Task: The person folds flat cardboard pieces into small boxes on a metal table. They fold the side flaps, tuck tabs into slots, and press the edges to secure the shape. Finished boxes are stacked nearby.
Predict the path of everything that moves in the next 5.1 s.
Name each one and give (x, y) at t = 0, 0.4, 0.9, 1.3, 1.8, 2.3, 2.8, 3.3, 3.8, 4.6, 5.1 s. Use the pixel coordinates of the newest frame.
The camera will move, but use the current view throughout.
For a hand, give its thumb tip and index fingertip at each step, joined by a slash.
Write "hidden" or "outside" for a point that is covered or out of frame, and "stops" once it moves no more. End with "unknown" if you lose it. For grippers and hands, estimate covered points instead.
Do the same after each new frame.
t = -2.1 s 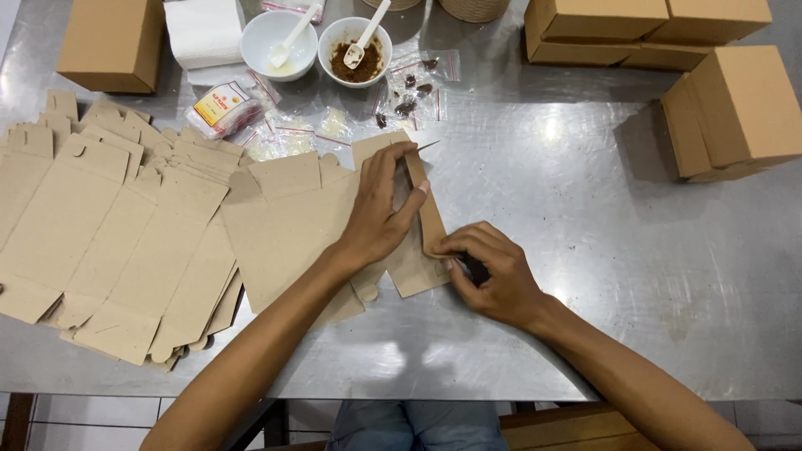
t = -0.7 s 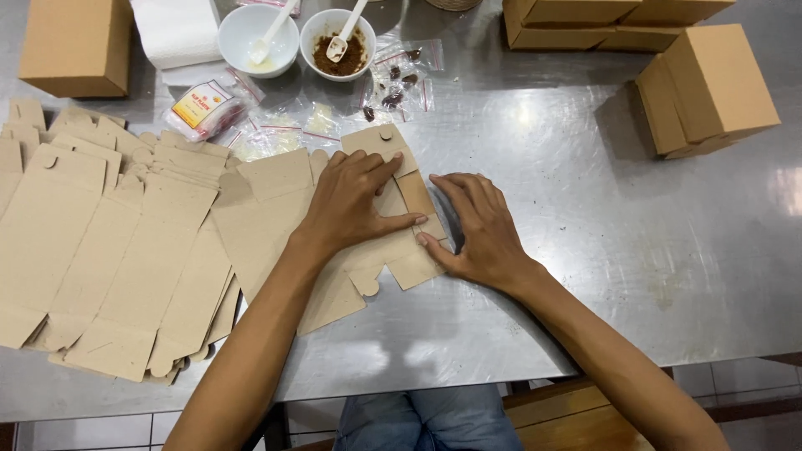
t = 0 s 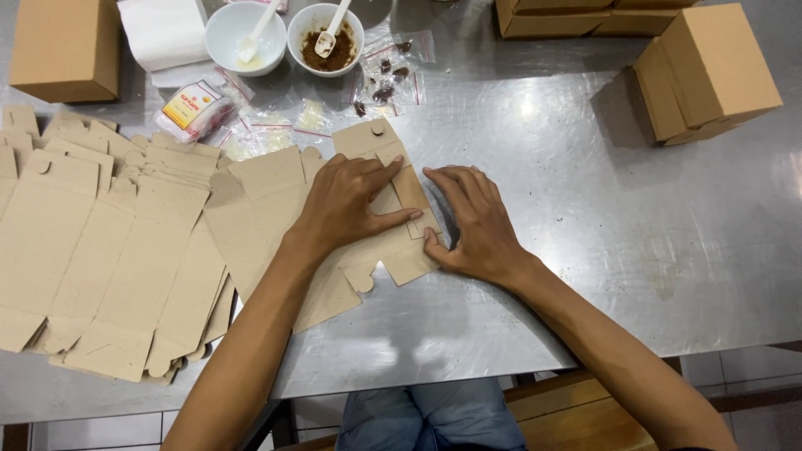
flat die-cut cardboard box blank: (318, 222) (320, 220) (321, 221) (321, 221) (322, 224) (356, 204) (365, 203) (366, 203) (372, 203) (385, 209) (385, 210)
left hand: (418, 212)/(401, 164) (416, 212)/(402, 163) (419, 214)/(403, 164) (423, 210)/(404, 164) (422, 208)/(401, 165) (444, 250)/(448, 200) (443, 249)/(459, 223) (445, 252)/(458, 223) (453, 260)/(465, 218) (461, 294)/(472, 245) (461, 295)/(472, 245)
right hand: (430, 232)/(424, 171) (444, 235)/(425, 171) (428, 230)/(426, 172) (418, 233)/(425, 172) (427, 233)/(425, 204) (427, 272)/(444, 239) (424, 277)/(444, 208) (415, 266)/(430, 194) (471, 242)/(468, 155) (479, 240)/(468, 140) (466, 228)/(468, 138)

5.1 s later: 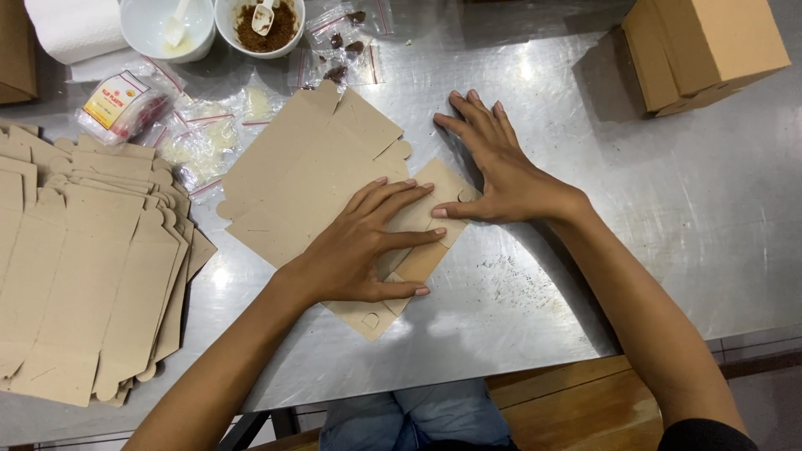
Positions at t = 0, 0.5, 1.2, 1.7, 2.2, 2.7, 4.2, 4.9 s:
right hand: (435, 221)/(432, 121) (453, 232)/(436, 121) (447, 230)/(436, 118) (434, 220)/(434, 116) (454, 231)/(436, 120) (446, 229)/(437, 118) (454, 236)/(438, 113) (437, 221)/(444, 108)

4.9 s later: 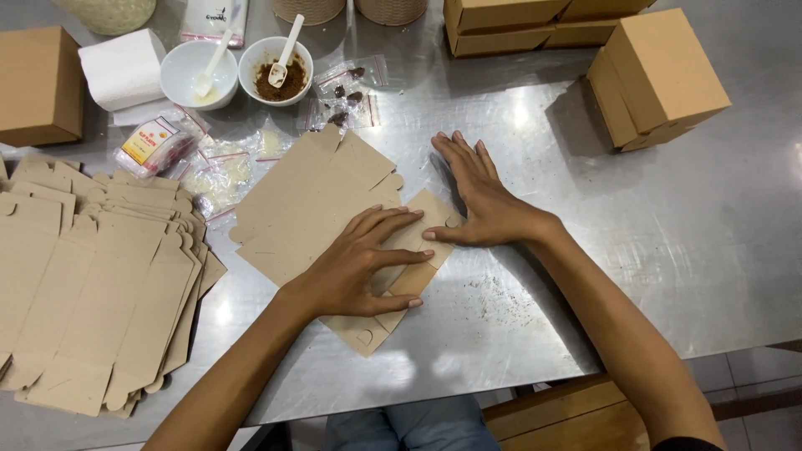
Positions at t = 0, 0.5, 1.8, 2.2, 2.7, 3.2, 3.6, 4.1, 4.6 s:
left hand: (416, 306)/(427, 261) (418, 306)/(427, 261) (409, 340)/(409, 285) (397, 363)/(423, 297) (408, 337)/(384, 263) (415, 325)/(413, 241) (420, 268)/(395, 206) (403, 289)/(396, 214) (403, 245)/(386, 189)
right hand: (426, 244)/(430, 145) (442, 253)/(427, 149) (467, 275)/(451, 248) (482, 251)/(463, 235) (462, 266)/(445, 225) (462, 243)/(462, 215) (458, 222)/(463, 220) (428, 270)/(436, 264) (415, 274)/(419, 270)

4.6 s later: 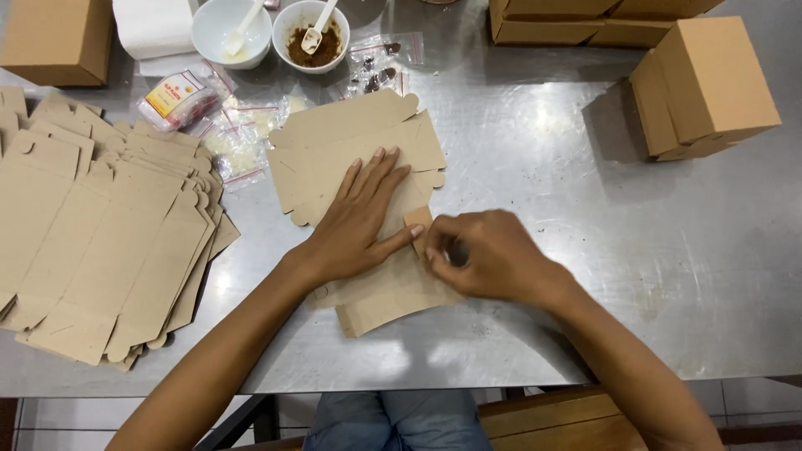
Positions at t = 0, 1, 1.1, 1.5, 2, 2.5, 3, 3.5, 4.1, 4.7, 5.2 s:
left hand: (423, 230)/(411, 171) (428, 277)/(430, 185) (426, 272)/(429, 181) (429, 262)/(425, 178) (408, 287)/(422, 182) (417, 272)/(415, 172) (415, 276)/(410, 226) (413, 264)/(406, 232) stops
right hand: (433, 261)/(437, 257) (440, 252)/(425, 200) (440, 252)/(425, 201) (435, 257)/(422, 200) (431, 286)/(416, 196) (421, 259)/(424, 178) (419, 225)/(440, 198) (425, 220)/(441, 194) (435, 275)/(444, 200) (431, 256)/(443, 194) (430, 223)/(441, 182)

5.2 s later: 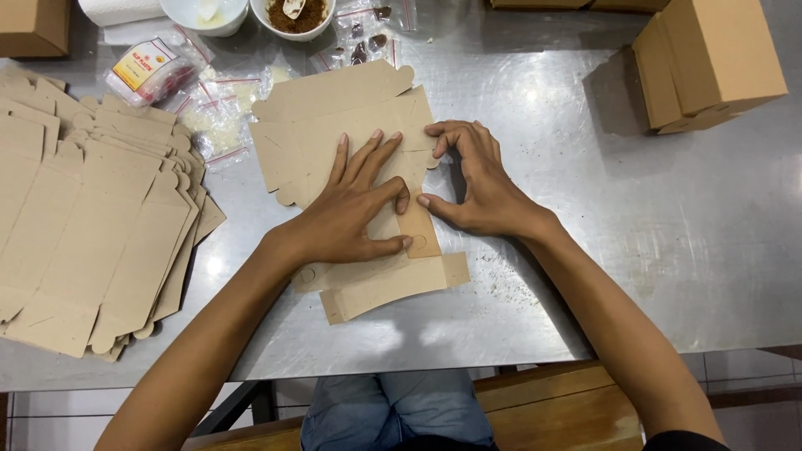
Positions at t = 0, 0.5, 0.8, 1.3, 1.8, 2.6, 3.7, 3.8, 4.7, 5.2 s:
right hand: (426, 202)/(437, 158) (416, 203)/(423, 139) (425, 253)/(420, 119) (424, 251)/(421, 119) (416, 208)/(430, 112) (411, 201)/(442, 105) (426, 266)/(435, 108) (424, 259)/(436, 108) (417, 190)/(435, 107) (427, 254)/(421, 122)

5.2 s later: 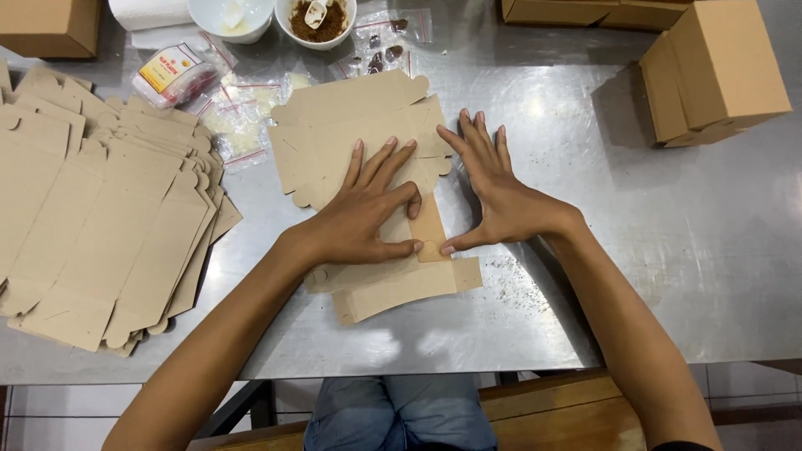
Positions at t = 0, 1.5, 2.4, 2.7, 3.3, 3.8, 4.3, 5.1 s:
left hand: (420, 251)/(414, 218) (417, 252)/(411, 219) (421, 253)/(413, 219) (420, 252)/(414, 218) (419, 252)/(415, 216) (420, 251)/(413, 215) (373, 221)/(380, 201) (304, 286)/(292, 243)
right hand: (438, 258)/(435, 129) (429, 239)/(440, 127) (433, 255)/(435, 131) (429, 217)/(438, 126) (430, 203)/(442, 124) (433, 241)/(433, 134) (437, 261)/(423, 157) (433, 197)/(417, 191)

